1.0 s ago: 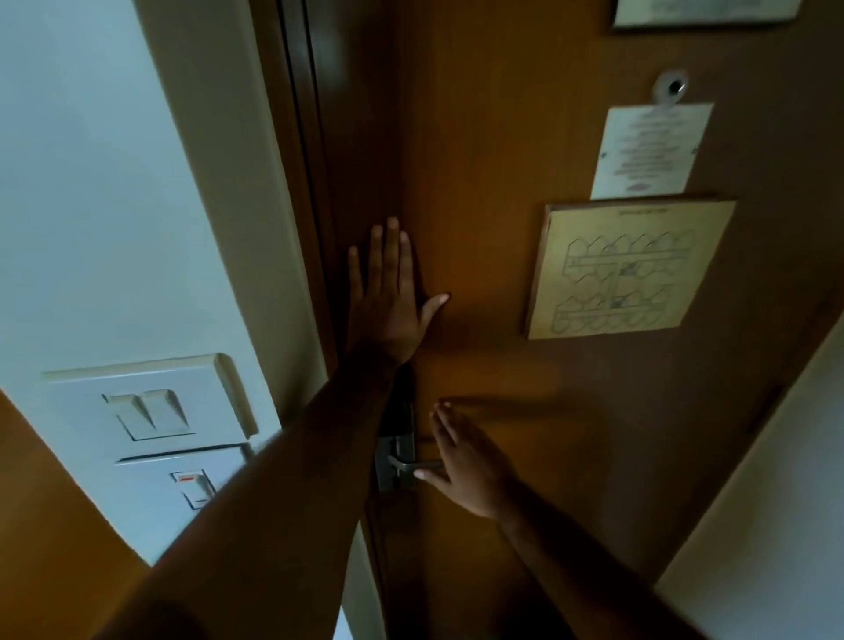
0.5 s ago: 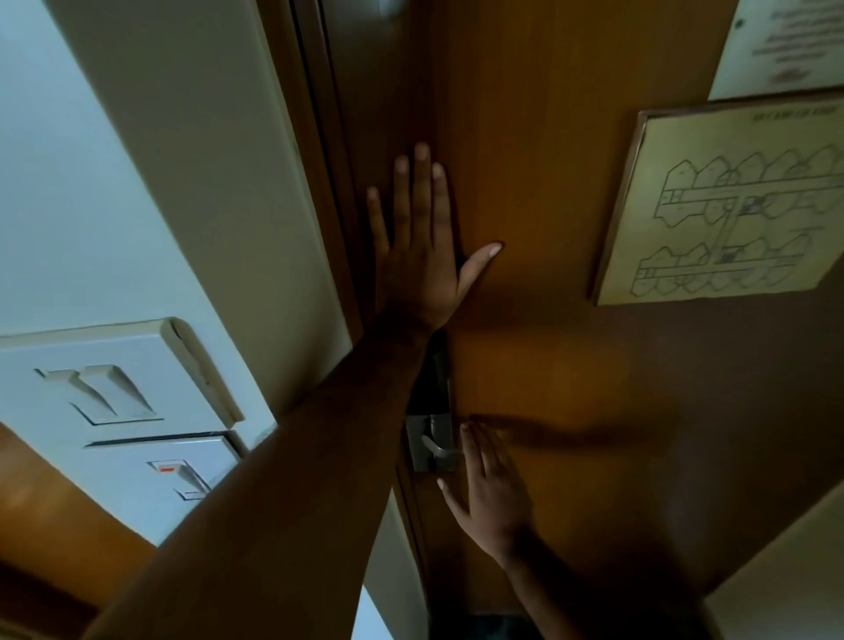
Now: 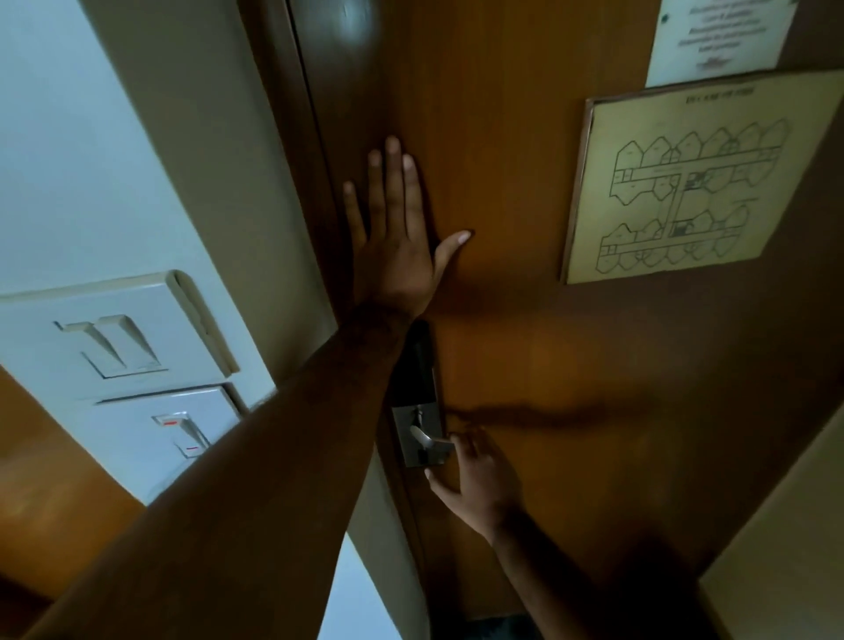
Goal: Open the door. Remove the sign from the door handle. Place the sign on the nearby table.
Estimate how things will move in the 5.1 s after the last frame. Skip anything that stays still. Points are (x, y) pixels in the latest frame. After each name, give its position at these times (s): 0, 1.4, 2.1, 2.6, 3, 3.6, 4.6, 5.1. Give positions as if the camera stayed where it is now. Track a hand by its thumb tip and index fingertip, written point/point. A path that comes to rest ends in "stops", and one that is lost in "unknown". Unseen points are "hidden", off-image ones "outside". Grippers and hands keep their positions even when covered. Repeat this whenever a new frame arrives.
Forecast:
brown wooden door: (554, 297) outside hidden hidden hidden hidden hidden hidden
left hand: (462, 225)/(393, 161) outside/(429, 621) unknown
right hand: (428, 465)/(451, 426) outside unknown

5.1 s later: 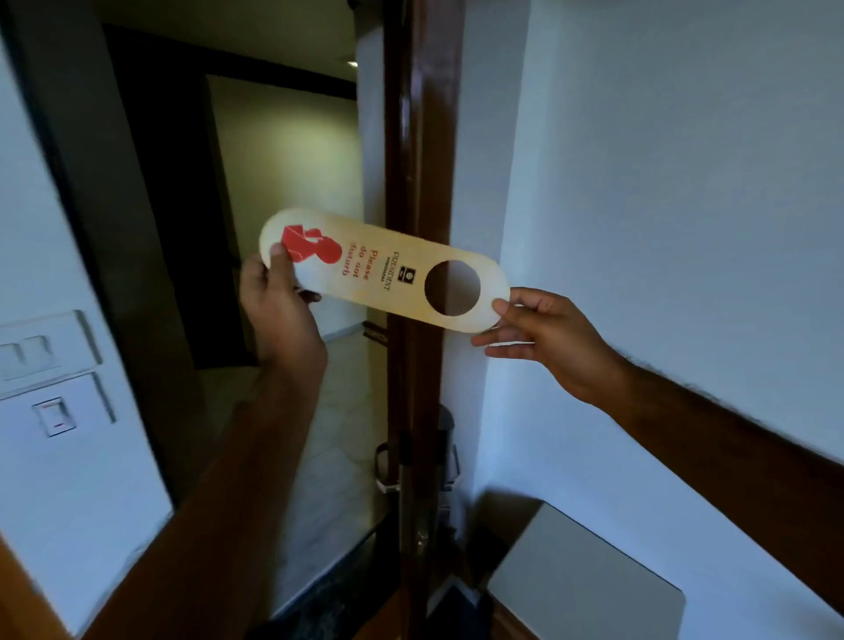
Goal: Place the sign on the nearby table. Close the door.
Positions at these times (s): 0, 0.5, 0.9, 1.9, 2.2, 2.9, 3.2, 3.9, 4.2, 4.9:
brown wooden door: (422, 330) (422, 330) (422, 330) (422, 330) (422, 330) (422, 330) (422, 330) (433, 292) (410, 299) (316, 325)
white do-not-disturb door hanger sign: (384, 269) (598, 312) (598, 464) (566, 569) (566, 569) (566, 569) (566, 569) (566, 569) (566, 569) hidden
left hand: (275, 250)/(282, 243) (562, 299)/(561, 292) (561, 452)/(554, 444) (553, 551)/(530, 526) (579, 462)/(560, 431) (619, 267)/(582, 231) (636, 254)/(601, 201) (521, 371)/(494, 306) (486, 383)/(466, 323) (317, 364)/(311, 308)
right hand: (495, 303)/(478, 303) (635, 346)/(639, 348) (652, 499)/(648, 501) (600, 557)/(619, 541) (608, 453)/(623, 432) (665, 265)/(692, 224) (659, 257)/(684, 207) (497, 383)/(490, 333) (455, 431)/(444, 381) (329, 471)/(330, 445)

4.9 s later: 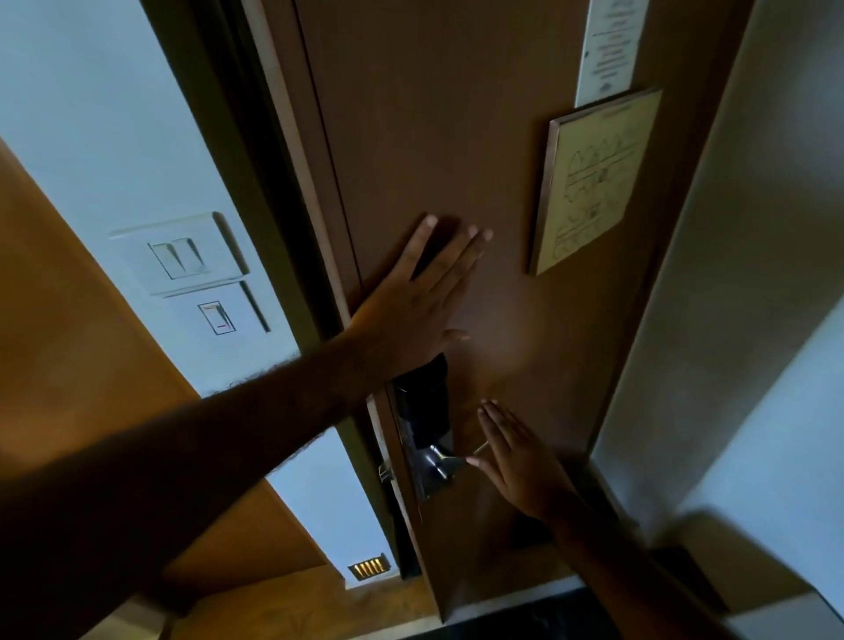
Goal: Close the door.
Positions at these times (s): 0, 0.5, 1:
brown wooden door: (488, 264) (452, 257) (461, 247)
left hand: (472, 326)/(478, 240) (390, 214)/(367, 160) (388, 194)/(358, 150)
right hand: (469, 457)/(483, 417) (393, 367)/(408, 354) (383, 336)/(400, 337)

